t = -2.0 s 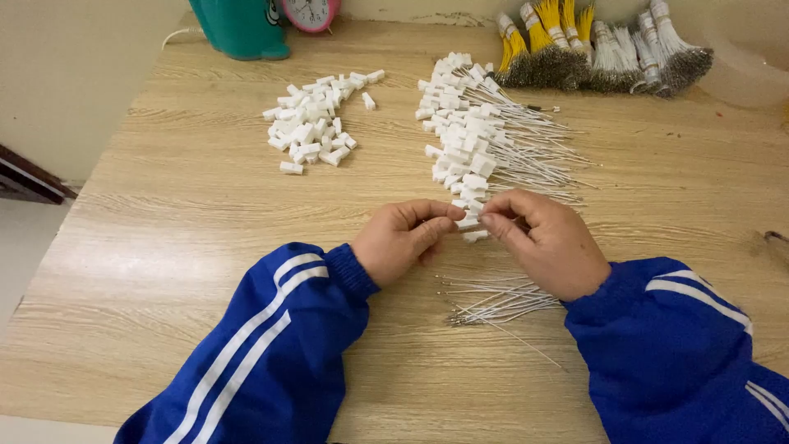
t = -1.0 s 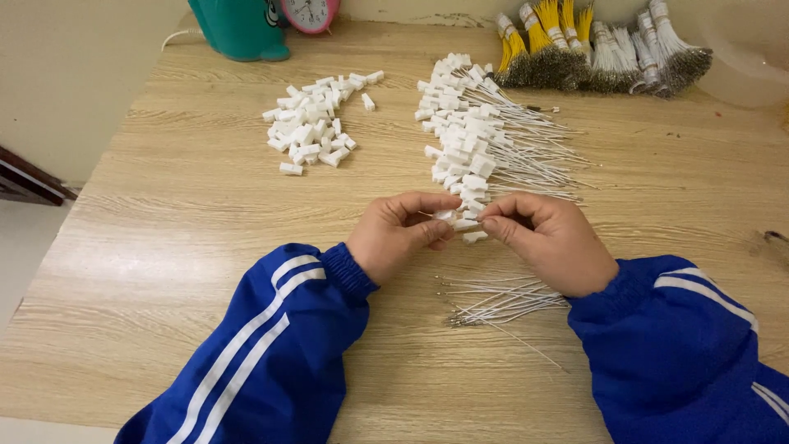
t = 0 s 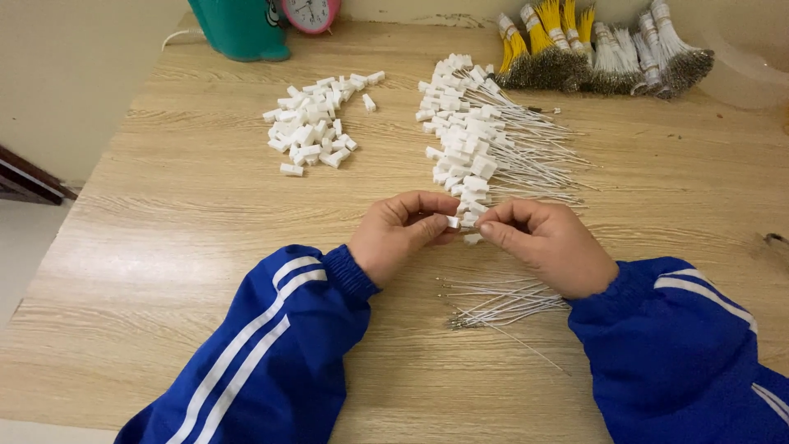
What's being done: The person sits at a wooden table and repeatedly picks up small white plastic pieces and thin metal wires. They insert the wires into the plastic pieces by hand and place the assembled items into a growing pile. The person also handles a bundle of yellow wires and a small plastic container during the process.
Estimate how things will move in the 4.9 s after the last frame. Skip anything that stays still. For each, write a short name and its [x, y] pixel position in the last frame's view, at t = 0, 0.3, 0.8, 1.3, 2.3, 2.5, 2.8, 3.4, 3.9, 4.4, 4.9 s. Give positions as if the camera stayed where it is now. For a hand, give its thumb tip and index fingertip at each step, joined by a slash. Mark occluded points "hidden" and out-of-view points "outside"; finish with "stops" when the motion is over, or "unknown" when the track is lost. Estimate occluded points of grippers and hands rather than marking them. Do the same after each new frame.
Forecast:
white plastic connector: [451, 222] [447, 220] [450, 222] [454, 223] [461, 174] [463, 167] [464, 167] [465, 165] [487, 151] hidden hidden
thin white wire: [475, 227] [476, 225] [474, 227] [474, 226] [478, 174] [478, 166] [479, 165] [479, 165] [518, 156] hidden hidden
left hand: [446, 219]/[454, 204] [449, 222]/[452, 199] [449, 222]/[453, 200] [449, 220]/[453, 198] [454, 172]/[453, 149] [457, 166]/[456, 142] [456, 166]/[454, 143] [457, 164]/[452, 145] [380, 149]/[380, 133] [352, 151]/[350, 138] [357, 150]/[351, 149]
right hand: [482, 224]/[478, 225] [486, 224]/[481, 226] [485, 227]/[480, 230] [485, 226]/[480, 226] [490, 170]/[486, 176] [484, 164]/[482, 168] [486, 163]/[484, 167] [484, 158]/[484, 170] [513, 159]/[506, 145] [451, 277]/[469, 274] [455, 275]/[468, 276]

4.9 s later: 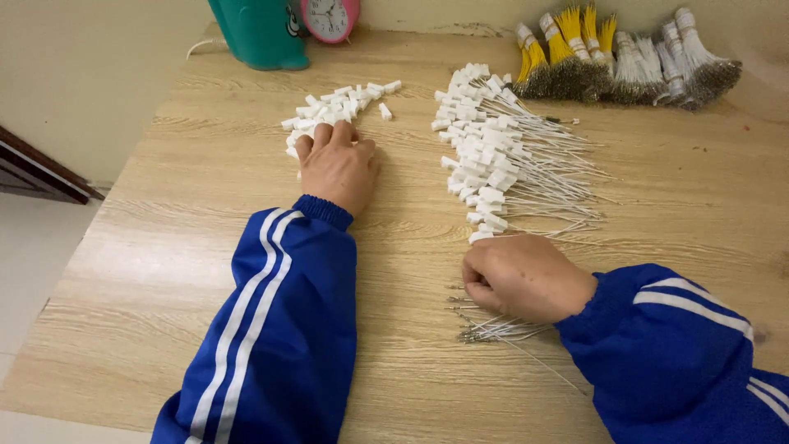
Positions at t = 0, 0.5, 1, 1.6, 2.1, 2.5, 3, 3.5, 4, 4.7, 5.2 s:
white plastic connector: hidden hidden [459, 179] [467, 184] [469, 197] [473, 196] [458, 185] [472, 190] stops
thin white wire: [461, 286] [489, 200] [490, 195] [495, 187] [492, 184] [482, 189] [486, 190] [489, 193] [491, 194] [491, 198] [516, 202]
left hand: [374, 159]/[368, 158] [390, 153]/[384, 152] [459, 177]/[459, 178] [463, 189]/[470, 171] [470, 199]/[474, 176] [479, 203]/[473, 173] [464, 193]/[464, 166] [465, 191]/[473, 179] stops
right hand: [470, 287]/[483, 289] [503, 204]/[498, 203] [498, 195]/[496, 196] [506, 182]/[499, 189] [503, 179]/[497, 185] [489, 189]/[488, 195] [500, 185]/[492, 194] [499, 188]/[492, 198] [502, 190]/[498, 203] [504, 193]/[499, 196] [499, 198]/[498, 200]

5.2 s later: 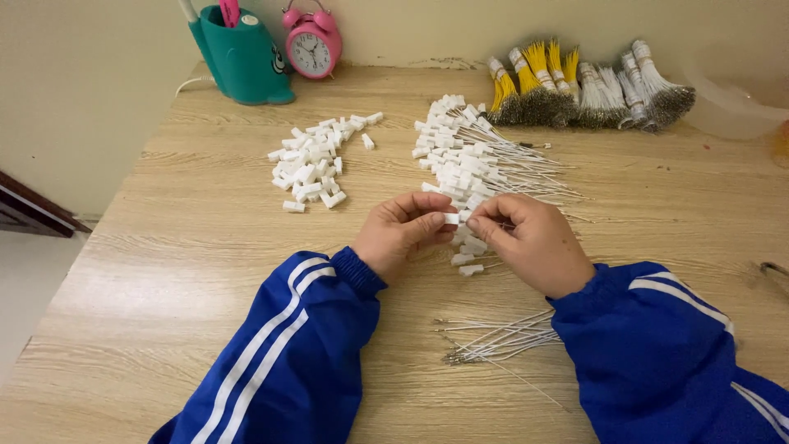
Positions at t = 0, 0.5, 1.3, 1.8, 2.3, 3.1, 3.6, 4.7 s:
thin white wire: [492, 223] [494, 223] [497, 220] [497, 222] [492, 225] [477, 210] hidden hidden
left hand: [444, 218]/[448, 203] [440, 215]/[443, 198] [437, 213]/[441, 198] [440, 216]/[443, 199] [446, 218]/[445, 200] [445, 211]/[438, 191] [346, 200]/[336, 197] [412, 208]/[413, 202]
right hand: [475, 220]/[475, 222] [477, 219]/[479, 223] [482, 213]/[483, 219] [482, 215]/[483, 223] [480, 215]/[478, 223] [481, 206]/[482, 212] [486, 206]/[487, 204] [468, 315]/[483, 315]

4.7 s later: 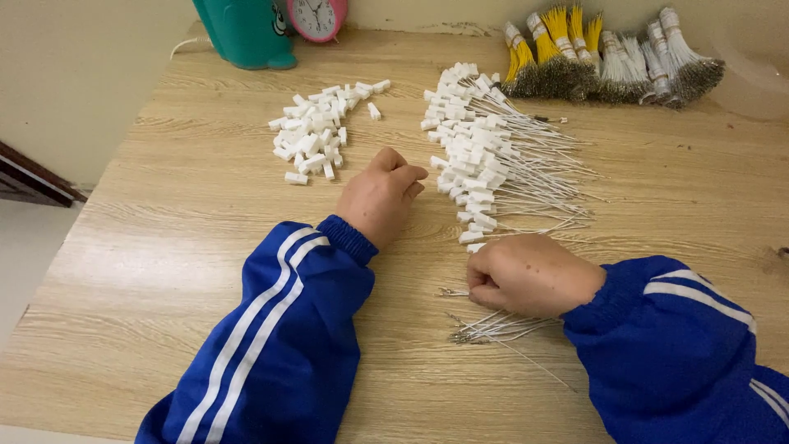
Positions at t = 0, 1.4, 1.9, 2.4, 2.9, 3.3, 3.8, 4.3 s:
thin white wire: [461, 292] [477, 201] [475, 196] [474, 194] [483, 187] stops
left hand: [419, 182]/[420, 176] [461, 200]/[463, 203] [465, 200]/[466, 200] [460, 196]/[463, 200] [454, 197]/[468, 188] [449, 196]/[466, 166] [454, 189]/[457, 173] [462, 193]/[459, 176]
right hand: [475, 294]/[490, 293] [487, 203]/[485, 199] [485, 192]/[480, 195] [482, 199]/[480, 197] [500, 186]/[491, 184] [499, 190]/[494, 190] [493, 196]/[488, 198] [492, 194]/[489, 194]

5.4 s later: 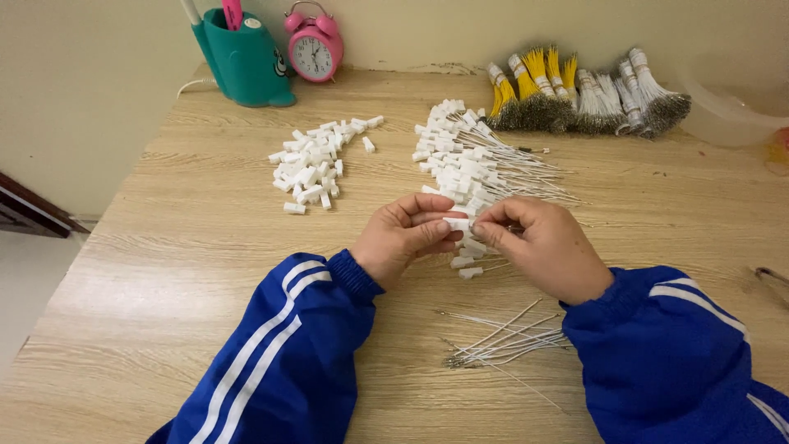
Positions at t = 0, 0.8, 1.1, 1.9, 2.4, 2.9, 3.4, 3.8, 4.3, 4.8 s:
white plastic connector: [369, 144] [369, 144] [369, 144] hidden hidden [425, 209] [434, 220] [436, 218] [437, 221] [442, 222]
thin white wire: hidden hidden hidden hidden [460, 316] [458, 312] [462, 278] [470, 221] stops
left hand: [447, 227]/[451, 206] [450, 229]/[449, 209] [451, 229]/[449, 209] [378, 143]/[371, 140] [390, 167]/[387, 162] [424, 217]/[425, 204] [437, 227]/[440, 218] [435, 223]/[442, 209] [440, 226]/[444, 212] [437, 226]/[448, 214]
right hand: [480, 227]/[478, 227] [477, 226]/[479, 230] [477, 221]/[477, 228] [487, 209]/[490, 207] [473, 324]/[486, 318] [473, 318]/[484, 309] [466, 286]/[480, 285] [489, 235]/[472, 223] [477, 223]/[472, 218] [480, 219]/[473, 213]

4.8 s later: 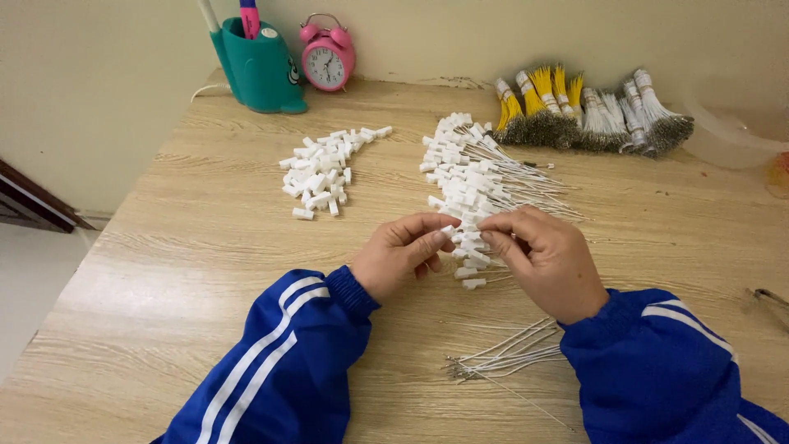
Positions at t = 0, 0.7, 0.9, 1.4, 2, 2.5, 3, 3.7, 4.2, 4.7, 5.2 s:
white plastic connector: [448, 232] [449, 239] [449, 239] [450, 242] [450, 239] [449, 238] [453, 245] [485, 209] hidden hidden hidden
white plastic connector: [303, 215] [303, 215] [303, 215] [303, 215] [303, 215] [303, 215] [303, 215] [308, 215] [311, 216] [344, 210] [438, 232]
thin white wire: [475, 229] [473, 237] [471, 239] [468, 243] [469, 241] [470, 241] [469, 246] [519, 213] hidden hidden hidden
thin white wire: hidden hidden hidden hidden hidden [490, 325] [490, 325] [490, 325] [490, 325] [452, 320] [476, 244]
left hand: [442, 235]/[453, 224] [446, 248]/[448, 227] [450, 253]/[450, 230] [458, 254]/[454, 232] [460, 250]/[455, 228] [455, 251]/[451, 228] [462, 255]/[456, 232] [337, 202]/[335, 184] [314, 222]/[302, 211] [344, 222]/[347, 202] [439, 238]/[447, 230]
right hand: [486, 230]/[479, 224] [482, 235]/[474, 231] [481, 238]/[473, 235] [479, 241]/[475, 239] [478, 240]/[473, 237] [481, 239]/[477, 238] [474, 245]/[474, 246] [506, 213]/[508, 205] [477, 364]/[486, 350] [467, 328]/[476, 322] [487, 242]/[482, 240]

